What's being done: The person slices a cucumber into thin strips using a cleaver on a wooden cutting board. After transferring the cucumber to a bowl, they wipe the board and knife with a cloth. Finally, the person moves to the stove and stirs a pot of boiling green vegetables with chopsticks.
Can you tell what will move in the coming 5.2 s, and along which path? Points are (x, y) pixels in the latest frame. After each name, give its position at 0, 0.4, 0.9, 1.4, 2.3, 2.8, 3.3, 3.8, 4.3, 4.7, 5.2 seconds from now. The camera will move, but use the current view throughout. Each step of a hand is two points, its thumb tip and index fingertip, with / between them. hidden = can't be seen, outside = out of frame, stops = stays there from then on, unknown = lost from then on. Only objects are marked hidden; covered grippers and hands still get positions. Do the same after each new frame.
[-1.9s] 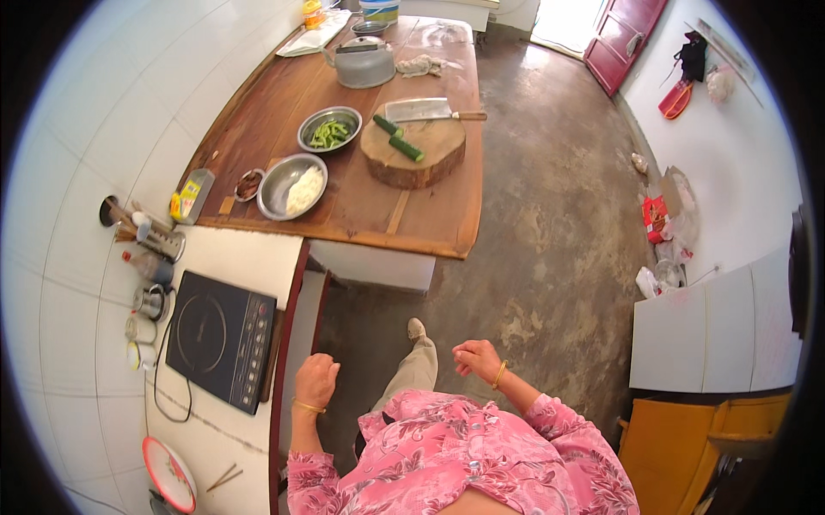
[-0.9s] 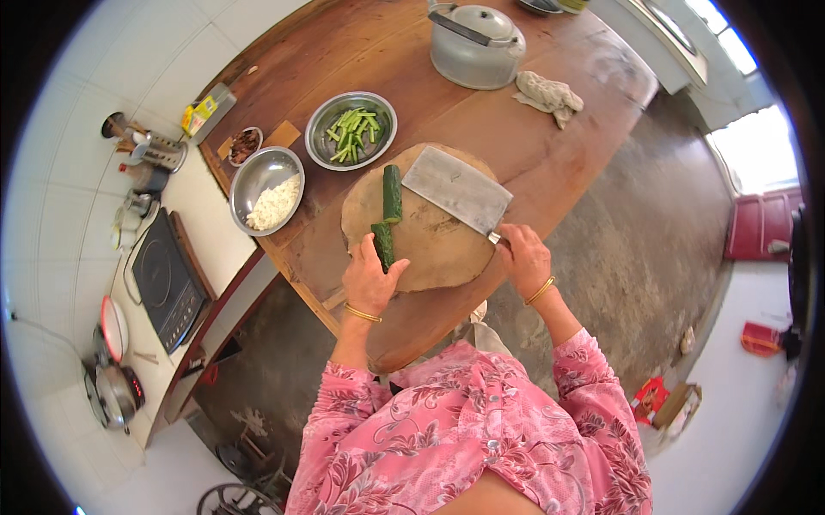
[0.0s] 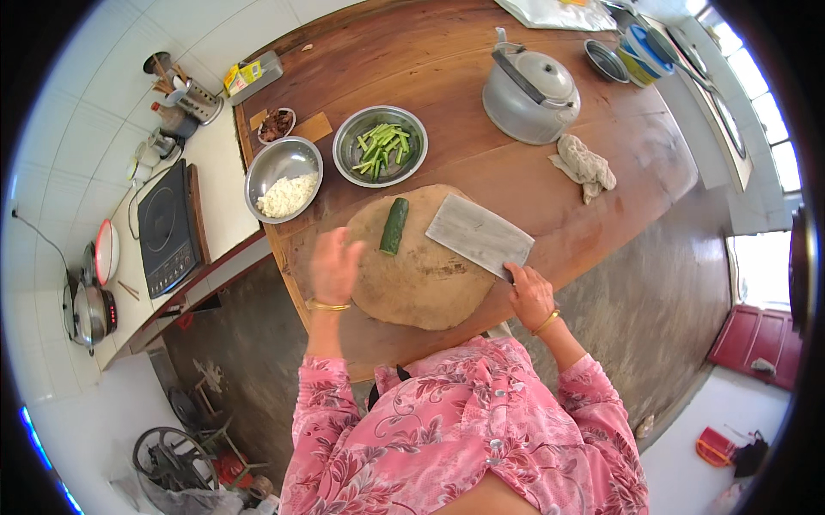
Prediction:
steel cleaver with wooden handle: (483, 239) (488, 214) (441, 276) (445, 279) (438, 280) (424, 275) (422, 278) (447, 280) (422, 278) (438, 278) (426, 278)
longer cucumber piece: (393, 225) (418, 264) (422, 277) (420, 279) (421, 280) (418, 271) (422, 271) stops
left hand: (363, 248)/(346, 232) (407, 280)/(408, 258) (420, 296)/(418, 282) (422, 299)/(419, 286) (426, 300)/(423, 285) (425, 297)/(423, 285) (428, 301)/(425, 287) stops
right hand: (515, 287)/(510, 265) (530, 261)/(523, 251) (506, 285)/(501, 277) (522, 292)/(516, 284) (519, 292)/(514, 285) (497, 284)/(493, 277) (489, 288)/(485, 282) (520, 292)/(521, 285) (488, 290)/(485, 282) (505, 292)/(509, 284) (492, 287)/(495, 279)

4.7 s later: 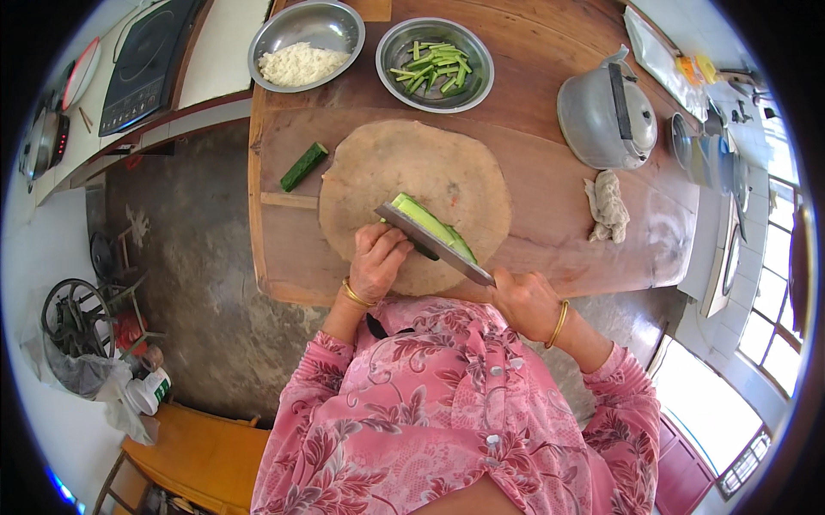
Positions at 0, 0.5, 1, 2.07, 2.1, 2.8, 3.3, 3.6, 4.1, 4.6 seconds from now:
steel cleaver with wooden handle: (434, 243) (423, 239) (403, 225) (531, 211) (533, 213) (515, 220) (477, 227) (448, 224) (456, 218) (444, 218)
longer cucumber piece: (427, 225) (424, 225) (424, 224) (443, 240) (445, 239) (403, 217) (412, 226) (418, 227) (409, 222) (407, 223)
left hand: (403, 253)/(407, 243) (402, 257)/(405, 245) (398, 249)/(404, 240) (425, 240)/(441, 221) (428, 243)/(444, 224) (446, 243)/(450, 235) (427, 264)/(402, 198) (444, 263)/(416, 201) (457, 252)/(431, 203) (429, 250)/(386, 196)
right hand: (493, 294)/(501, 289) (485, 284)/(492, 278) (459, 269)/(464, 262) (532, 276)/(531, 286) (535, 275)/(534, 285) (520, 278)/(523, 289) (499, 289)/(507, 289) (490, 288)/(493, 283) (494, 278)/(498, 272) (497, 274)/(499, 266)

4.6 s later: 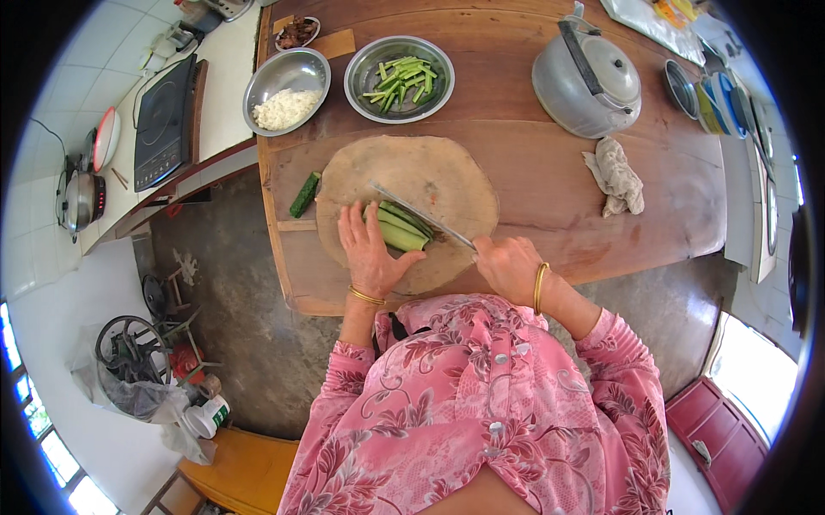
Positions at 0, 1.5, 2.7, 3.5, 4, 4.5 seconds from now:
steel cleaver with wooden handle: (425, 216) (418, 232) (411, 223) (390, 229) (399, 235) (398, 234)
left hand: (424, 250)/(372, 207) (400, 252)/(402, 227) (400, 255)/(401, 233) (398, 259)/(402, 239) stops
right hand: (488, 262)/(489, 254) (486, 275)/(486, 266) (479, 268)/(479, 259) (465, 269)/(462, 258) (471, 271)/(469, 262) (464, 274)/(463, 263)

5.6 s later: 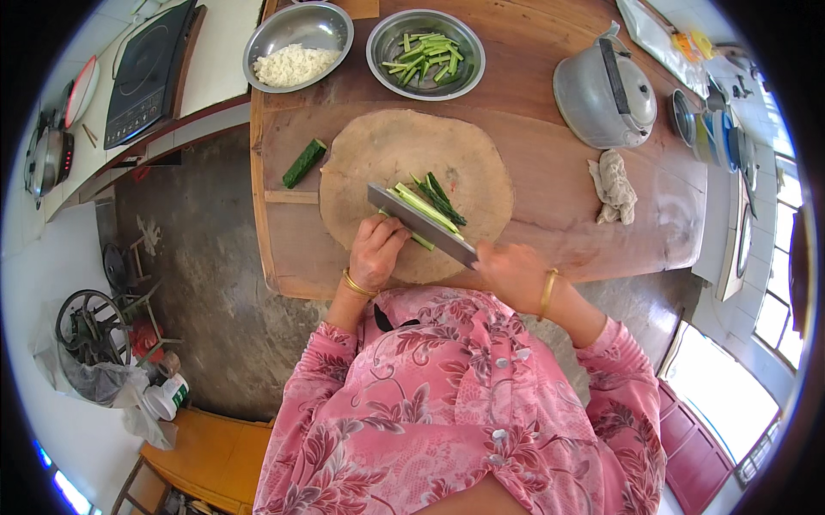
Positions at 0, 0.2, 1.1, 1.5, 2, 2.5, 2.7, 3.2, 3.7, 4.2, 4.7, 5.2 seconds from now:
steel cleaver with wooden handle: (424, 227) (406, 214) (405, 213) (404, 227) (422, 255) (410, 281) (424, 272) (431, 291) (508, 186) (467, 191) (447, 209) (420, 193)
longer cucumber piece: (424, 210) (425, 207) (425, 205) (418, 206) (420, 207) (429, 222) (430, 221) (423, 221) (425, 187) (423, 199) stops
left hand: (401, 241)/(405, 230) (399, 240)/(404, 230) (398, 237)/(401, 228) (397, 259)/(405, 248) (403, 251)/(416, 242) (434, 243)/(456, 202) (425, 257)/(445, 210) (400, 244)/(437, 211) (427, 216)/(422, 170) (417, 217)/(380, 176) (421, 231)/(405, 182) (418, 232)/(407, 192)
right hand: (480, 267)/(486, 256) (463, 260)/(469, 250) (459, 255)/(468, 247) (478, 275)/(475, 257) (456, 288)/(450, 259) (470, 310)/(470, 294) (477, 300)/(477, 283) (495, 306)/(486, 289) (524, 255)/(527, 252) (496, 255)/(500, 245) (486, 282)/(492, 273) (470, 261)/(473, 253)

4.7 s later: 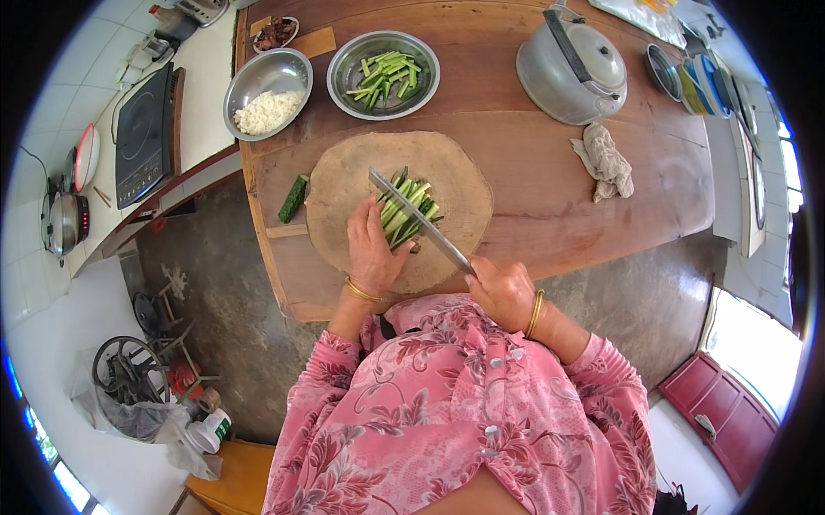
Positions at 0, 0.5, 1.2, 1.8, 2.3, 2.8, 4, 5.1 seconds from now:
steel cleaver with wooden handle: (420, 219) (397, 209) (466, 213) (405, 195) (417, 123) (462, 179) (421, 222) (398, 222)
longer cucumber piece: (404, 212) (407, 209) (406, 213) (386, 179) (395, 60) hidden hidden hidden
shorter cucumber piece: (294, 198) (294, 198) (294, 198) (294, 198) (294, 198) (294, 198) (400, 237) (406, 232)
left hand: (409, 244)/(381, 201) (406, 245)/(386, 210) (410, 258)/(401, 193) (415, 205)/(372, 168) (398, 82)/(396, 63) (288, 140)/(283, 129) (394, 256)/(399, 239) (397, 251)/(401, 239)
right hand: (470, 283)/(475, 272) (456, 265)/(458, 256) (486, 258)/(488, 267) (425, 241)/(432, 251) (434, 157)/(441, 167) (493, 231)/(496, 240) (487, 271)/(490, 262) (467, 264)/(464, 249)

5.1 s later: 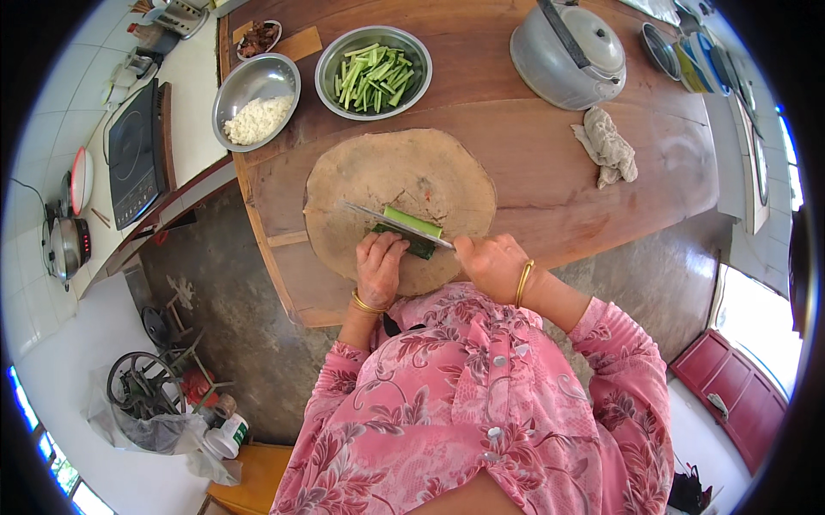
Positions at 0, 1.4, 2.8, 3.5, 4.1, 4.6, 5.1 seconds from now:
steel cleaver with wooden handle: (400, 225) (409, 238) (400, 228) (402, 235) (390, 232) (380, 274) (489, 169)
left hand: (401, 253)/(404, 242) (404, 260)/(406, 245) (407, 258)/(406, 247) (407, 261)/(407, 251) (404, 258)/(406, 247) (401, 255)/(399, 243) (458, 246)/(453, 221)
right hand: (473, 264)/(469, 249) (485, 277)/(481, 264) (471, 267)/(472, 256) (481, 264)/(477, 253) (464, 260)/(460, 247) (465, 282)/(453, 267) (514, 243)/(523, 247)

